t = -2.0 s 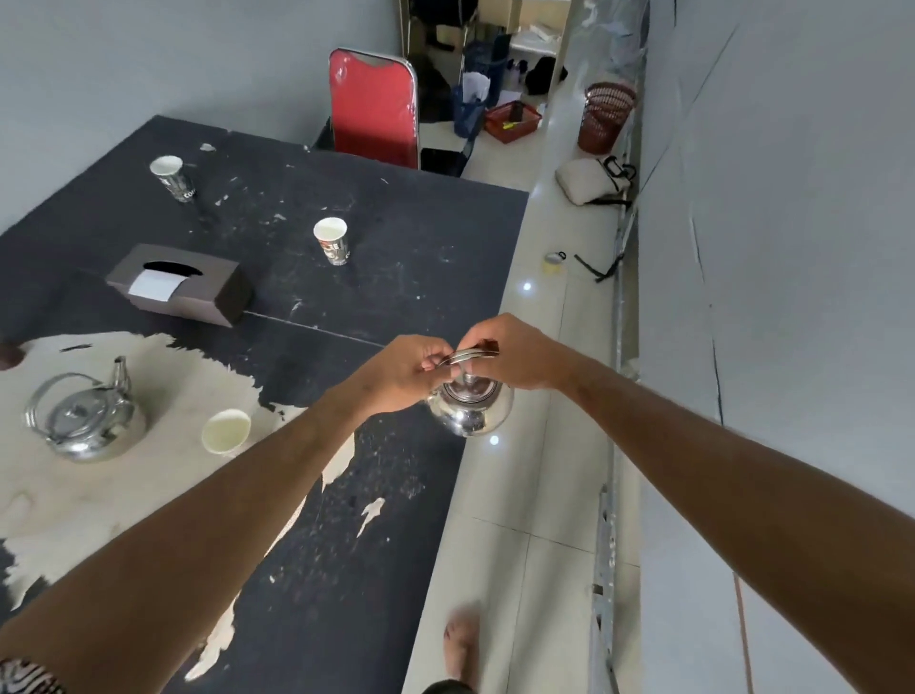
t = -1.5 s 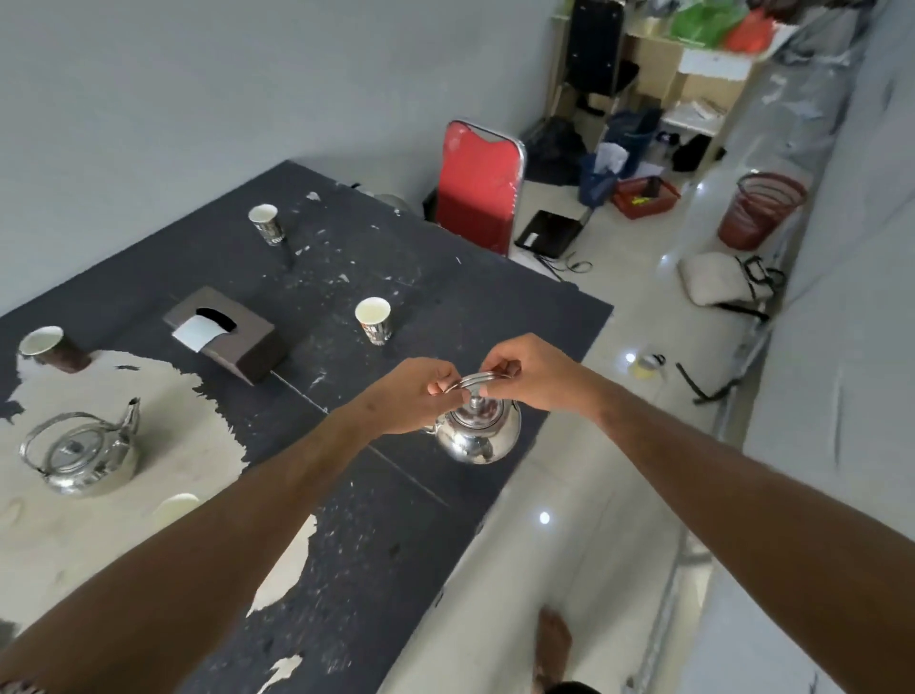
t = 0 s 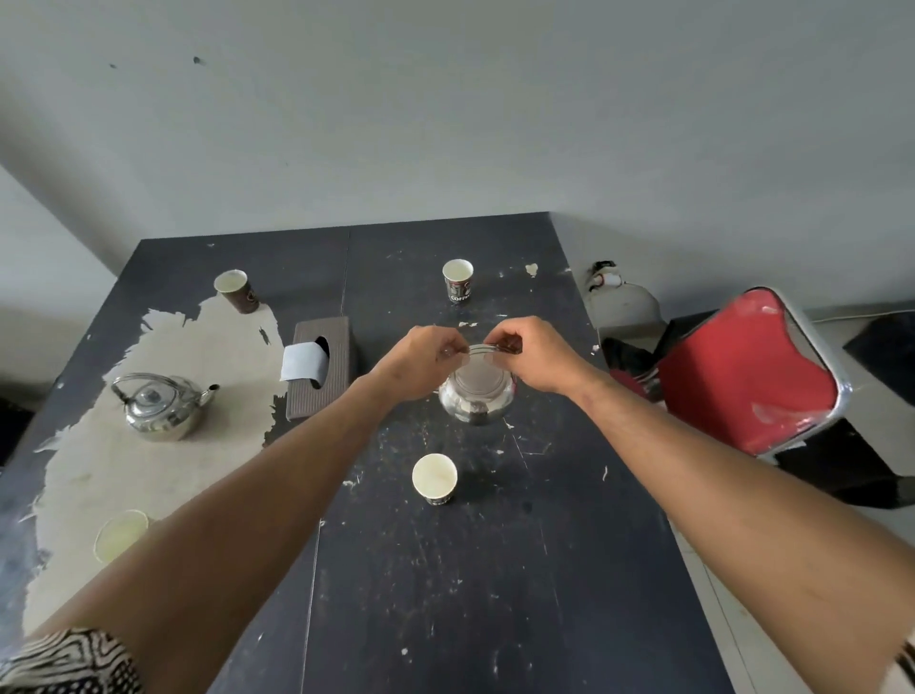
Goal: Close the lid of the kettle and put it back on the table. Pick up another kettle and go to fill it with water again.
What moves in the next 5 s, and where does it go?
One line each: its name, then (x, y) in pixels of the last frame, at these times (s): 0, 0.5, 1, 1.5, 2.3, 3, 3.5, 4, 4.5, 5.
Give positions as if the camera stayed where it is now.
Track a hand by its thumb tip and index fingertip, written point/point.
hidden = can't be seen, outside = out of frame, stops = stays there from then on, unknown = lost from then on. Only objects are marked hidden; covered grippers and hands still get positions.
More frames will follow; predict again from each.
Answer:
steel kettle with strainer: (163, 406) (163, 406) (163, 406) (163, 406) (163, 406) (163, 406) (163, 406) (169, 406) (165, 409) (141, 417)
round steel kettle lid: (153, 396) (153, 396) (153, 396) (153, 396) (153, 396) (153, 396) (153, 396) (159, 396) (155, 397) (128, 405)
left hand: (465, 356)/(464, 355) (459, 346)/(461, 345) (457, 354)/(459, 354) (459, 354)/(459, 350) (331, 397)/(333, 382) (88, 449)/(97, 427) (93, 412)/(100, 389) (114, 385)/(134, 374) (113, 374)/(126, 379) (74, 372)/(83, 386)
right hand: (484, 361)/(485, 351) (479, 348)/(480, 342) (480, 357)/(478, 346) (483, 355)/(478, 344) (356, 392)/(346, 376) (136, 440)/(142, 418) (139, 406)/(146, 392) (151, 387)/(164, 368) (147, 376)/(152, 373) (106, 362)/(120, 356)

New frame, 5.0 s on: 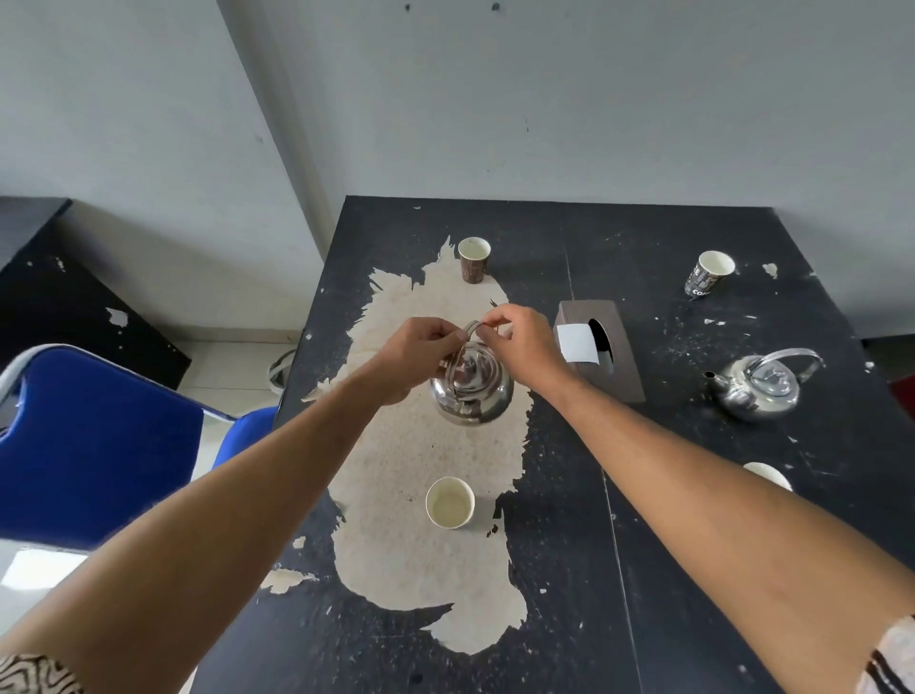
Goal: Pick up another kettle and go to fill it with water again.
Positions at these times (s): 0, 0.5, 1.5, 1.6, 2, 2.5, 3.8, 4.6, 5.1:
steel kettle with strainer: (472, 385) (504, 431) (481, 486) (460, 488) (250, 555) outside outside outside outside
round steel kettle lid: (472, 372) (505, 422) (482, 461) (460, 465) (234, 536) outside outside outside outside
left hand: (462, 334)/(466, 349) (508, 391)/(511, 398) (454, 424)/(459, 458) (422, 432)/(434, 472) (156, 533)/(186, 557) outside outside outside outside
right hand: (481, 326)/(484, 321) (494, 373)/(497, 388) (461, 423)/(484, 449) (438, 429)/(463, 451) (163, 527)/(193, 546) outside outside outside outside

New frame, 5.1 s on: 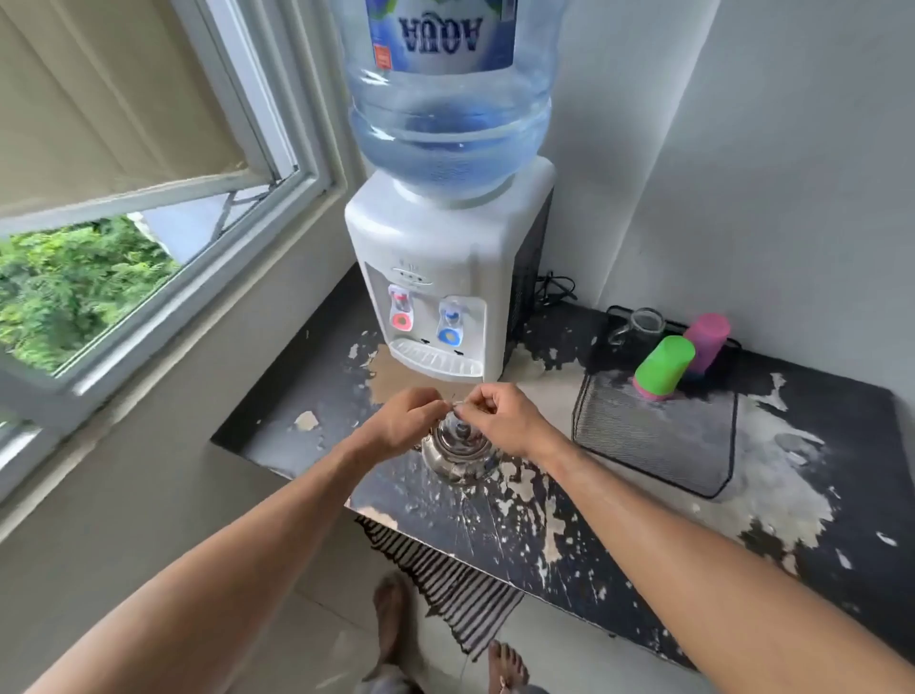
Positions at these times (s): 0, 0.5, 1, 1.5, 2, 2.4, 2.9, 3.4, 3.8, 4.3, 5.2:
steel kettle with strainer: (459, 446) (415, 426) (405, 422) (414, 426) (416, 425) (414, 427) (413, 427) (415, 428) stops
round steel kettle lid: (460, 432) (412, 413) (400, 409) (407, 414) (410, 412) (410, 411) (411, 409) (418, 392) (473, 427) (463, 429) hidden
left hand: (447, 403)/(439, 422) (413, 395)/(406, 410) (401, 405)/(391, 417) (386, 453)/(414, 400) (397, 461)/(419, 391) (404, 451)/(424, 396) (412, 440)/(430, 390) (412, 444)/(431, 398) (410, 447)/(433, 393) (407, 448)/(433, 394) (404, 433)/(411, 400)
right hand: (455, 406)/(463, 416) (421, 404)/(426, 411) (413, 413)/(412, 417) (397, 461)/(431, 416) (404, 437)/(444, 392) (407, 428)/(427, 396) (412, 415)/(429, 413) (428, 390)/(433, 402) (482, 431)/(487, 431) (465, 428)/(472, 417) (428, 458)/(434, 441)

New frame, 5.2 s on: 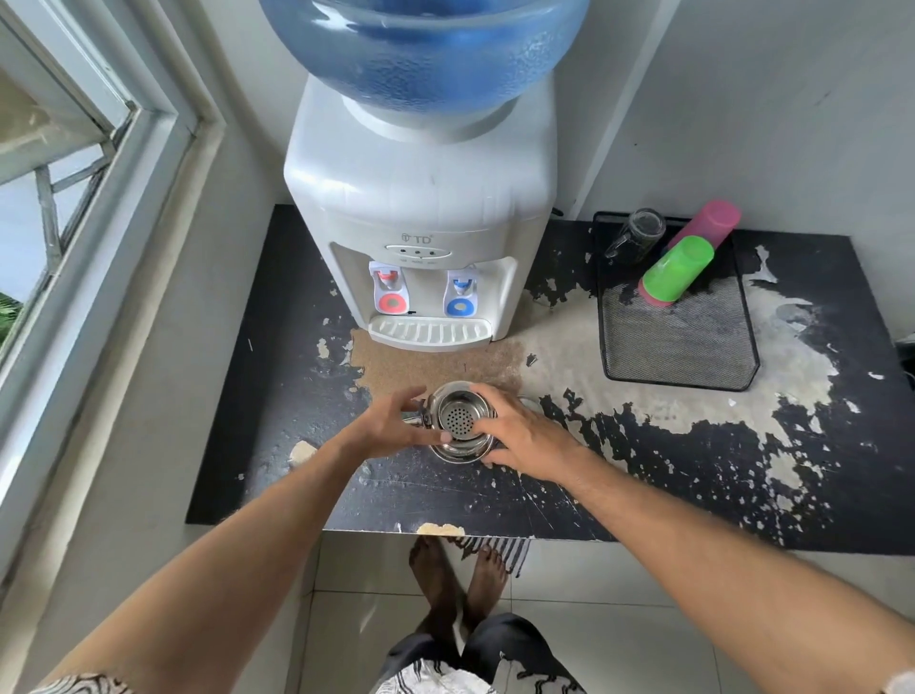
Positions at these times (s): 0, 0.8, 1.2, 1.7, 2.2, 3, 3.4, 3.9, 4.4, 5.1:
steel kettle with strainer: (459, 422) (465, 420) (459, 376) (458, 343) stops
blue and white dispenser tap lever: (460, 303) (460, 303) (460, 303) (460, 303) (460, 303) (458, 308) (472, 311) (493, 299) stops
left hand: (448, 439)/(428, 391) (436, 425)/(431, 433) (434, 377)/(430, 387) (436, 329)/(418, 344) (438, 331)/(416, 332) (438, 328)/(423, 341) stops
right hand: (485, 456)/(482, 434) (475, 417)/(491, 395) (475, 372)/(495, 363) (478, 328)/(489, 328) (482, 323)/(493, 319) (476, 301)/(473, 318) (490, 300)/(496, 321) (507, 275)/(512, 308) (506, 273)/(509, 306) (504, 296)/(512, 295)

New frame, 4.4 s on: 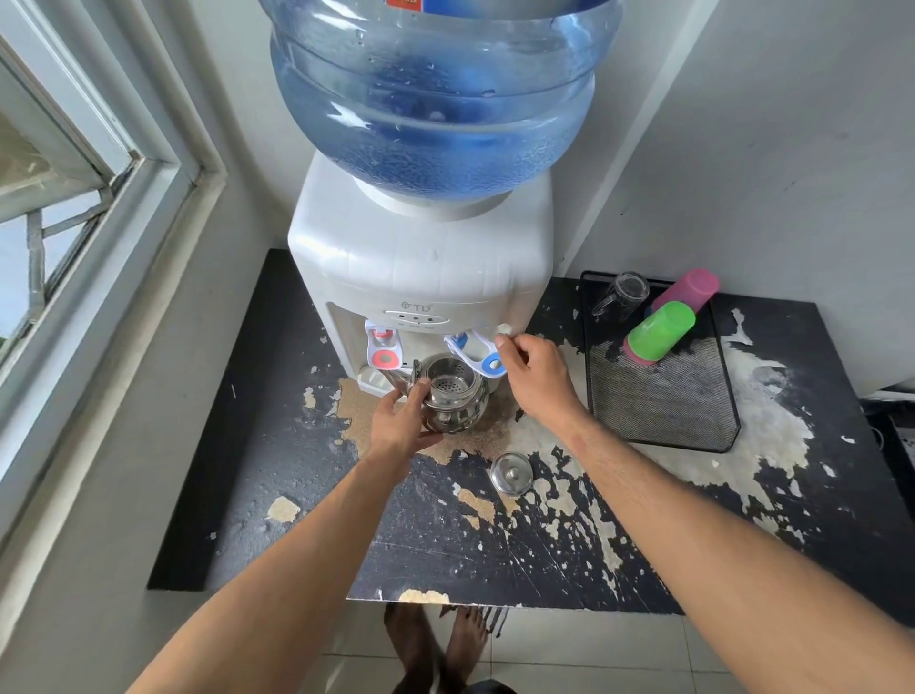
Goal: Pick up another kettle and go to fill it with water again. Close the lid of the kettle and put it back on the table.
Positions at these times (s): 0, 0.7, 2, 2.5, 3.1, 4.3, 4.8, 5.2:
steel kettle with strainer: (452, 395) (452, 396) (451, 395) (451, 396) (451, 395) (448, 416) (446, 462) (449, 466)
blue and white dispenser tap lever: (488, 362) (487, 362) (485, 362) (484, 363) (488, 366) (453, 362) stops
left hand: (426, 382)/(407, 391) (427, 381)/(409, 392) (425, 381)/(415, 393) (425, 381)/(414, 394) (426, 381)/(414, 393) (423, 412)/(419, 414) (424, 466)/(421, 463) (425, 471)/(397, 462)
right hand: (500, 337)/(502, 369) (499, 361)/(505, 358) (496, 364)/(494, 361) (497, 364)/(494, 360) (499, 363)/(497, 349) (475, 409)/(476, 391) (475, 466)/(477, 442) (496, 459)/(499, 439)

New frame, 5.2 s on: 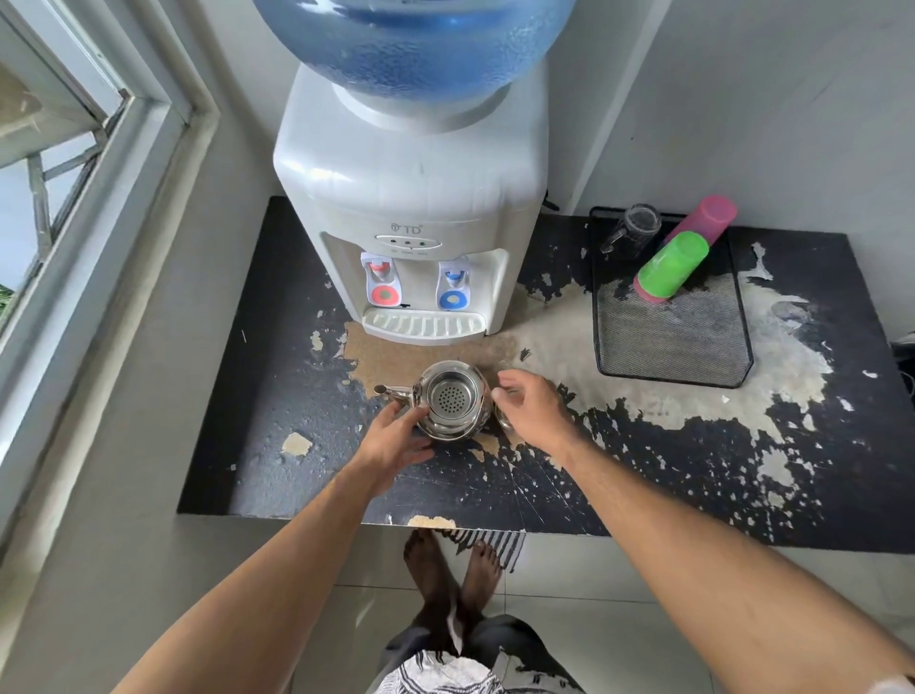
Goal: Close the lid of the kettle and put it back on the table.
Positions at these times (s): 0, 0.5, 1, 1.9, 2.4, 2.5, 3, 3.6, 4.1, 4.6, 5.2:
round steel kettle lid: (502, 415) (509, 408) (475, 364) (443, 391) (448, 391) (448, 390) (448, 389) (446, 392) (443, 389) (445, 394) (446, 397)
left hand: (428, 405)/(403, 400) (425, 410)/(402, 406) (425, 398)/(403, 400) (437, 396)/(425, 415) (439, 397)/(428, 412) (439, 398)/(429, 412) (438, 399)/(429, 416) (406, 426)/(425, 414) (422, 417)/(434, 420) (420, 418)/(436, 421) (442, 389)/(439, 366)
right hand: (497, 392)/(501, 374) (515, 417)/(517, 403) (484, 368)/(486, 363) (446, 396)/(450, 385) (464, 381)/(483, 369) (465, 383)/(484, 371) (461, 381)/(478, 375) (466, 441)/(456, 405) (460, 415)/(466, 408) (458, 390)/(460, 376) (448, 386)/(450, 380)

